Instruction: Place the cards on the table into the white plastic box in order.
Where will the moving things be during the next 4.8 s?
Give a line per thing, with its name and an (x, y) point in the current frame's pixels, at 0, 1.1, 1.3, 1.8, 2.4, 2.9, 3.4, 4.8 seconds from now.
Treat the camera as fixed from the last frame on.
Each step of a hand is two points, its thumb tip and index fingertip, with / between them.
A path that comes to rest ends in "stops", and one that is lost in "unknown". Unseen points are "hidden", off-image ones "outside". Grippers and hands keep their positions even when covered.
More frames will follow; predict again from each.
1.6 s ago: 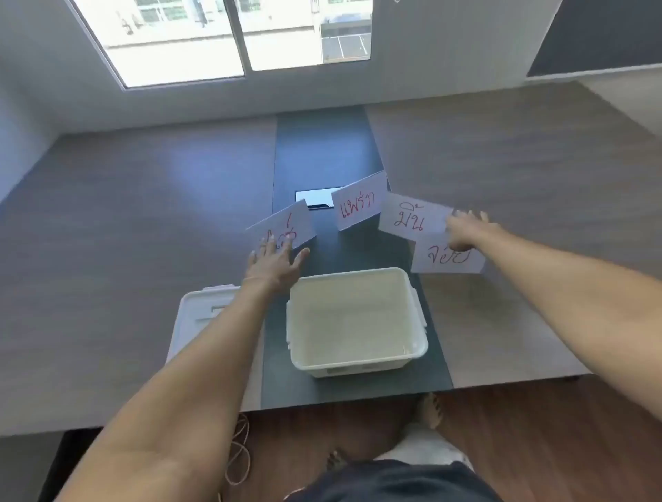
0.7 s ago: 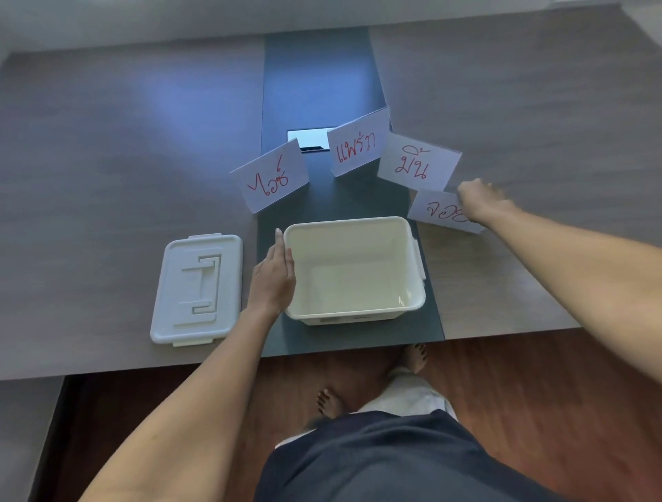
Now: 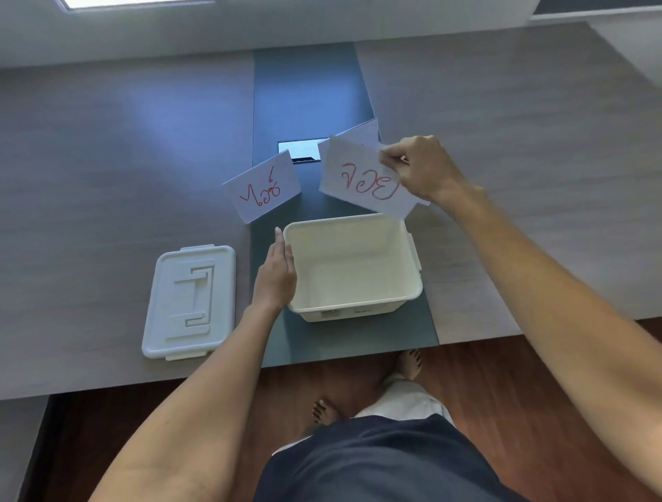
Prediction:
white card with red text จอย: (369, 180) (356, 299) stops
white card with red text มิ้น: (422, 201) (422, 201) (422, 201) (400, 159) (401, 162) (361, 158) (352, 257) (354, 288)
white card with red text แพร่วา: (355, 134) (355, 134) (355, 134) (355, 134) (355, 134) (355, 134) (355, 134) (345, 148)
right hand: (387, 158)/(385, 163) (367, 223)/(359, 222) (388, 155)/(383, 156) (418, 169)/(426, 154) (424, 157)/(424, 161) (396, 161)/(393, 158) (380, 253)/(373, 247) (368, 137)/(354, 129)

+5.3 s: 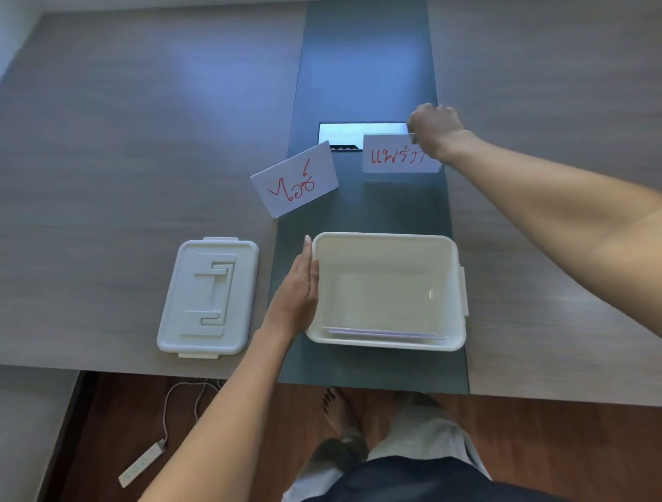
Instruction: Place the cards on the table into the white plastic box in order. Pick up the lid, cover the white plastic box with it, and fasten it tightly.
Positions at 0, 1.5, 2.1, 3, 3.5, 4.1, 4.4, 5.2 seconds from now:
white card with red text แพร่วา: (400, 154) (374, 331) (382, 330) (382, 330) (382, 330) (382, 330) (382, 330) hidden
white card with red text ไอซ์: (296, 180) (296, 180) (296, 180) (327, 167) (388, 230) (380, 328) (385, 328) hidden
left hand: (315, 260)/(308, 236) (315, 261)/(310, 238) (316, 261)/(309, 237) (315, 261)/(309, 238) (316, 261)/(311, 238) (316, 261)/(310, 238) (316, 260)/(310, 237) (169, 325)/(165, 323)
right hand: (431, 134)/(424, 136) (395, 320)/(388, 315) (330, 151)/(329, 139) (353, 159)/(352, 165) (436, 224)/(421, 212) (417, 330)/(399, 321) (398, 294)/(389, 292) (237, 240)/(235, 236)

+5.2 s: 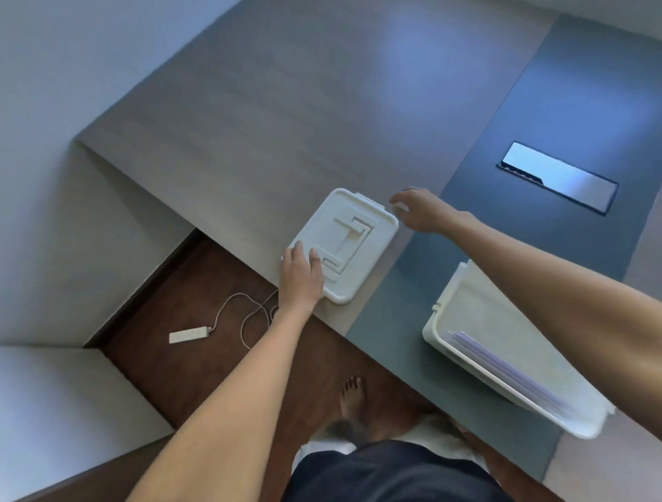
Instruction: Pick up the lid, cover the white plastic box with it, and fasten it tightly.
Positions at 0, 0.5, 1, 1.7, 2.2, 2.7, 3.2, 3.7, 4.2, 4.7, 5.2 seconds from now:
white plastic lid with handle: (342, 243) (339, 245) (344, 240) (453, 208) (539, 289) (522, 327) (520, 325) (517, 324) (521, 324) (514, 327) (512, 316)
left hand: (312, 250)/(303, 245) (296, 276)/(300, 279) (297, 279)/(297, 274) (373, 208)/(366, 214) (460, 240)/(456, 246) (456, 275)/(460, 281) (450, 275)/(448, 293) (449, 274)/(453, 276) (454, 269)/(455, 272) (451, 277)/(456, 272) (463, 271)/(455, 258)
right hand: (395, 209)/(391, 206) (367, 216)/(372, 200) (383, 203)/(383, 210) (540, 181)/(541, 194) outside (641, 380)/(631, 378) (632, 375)/(597, 378) (630, 371)/(628, 369) (638, 373)/(643, 369) (624, 371)/(633, 361) (609, 350)/(629, 346)

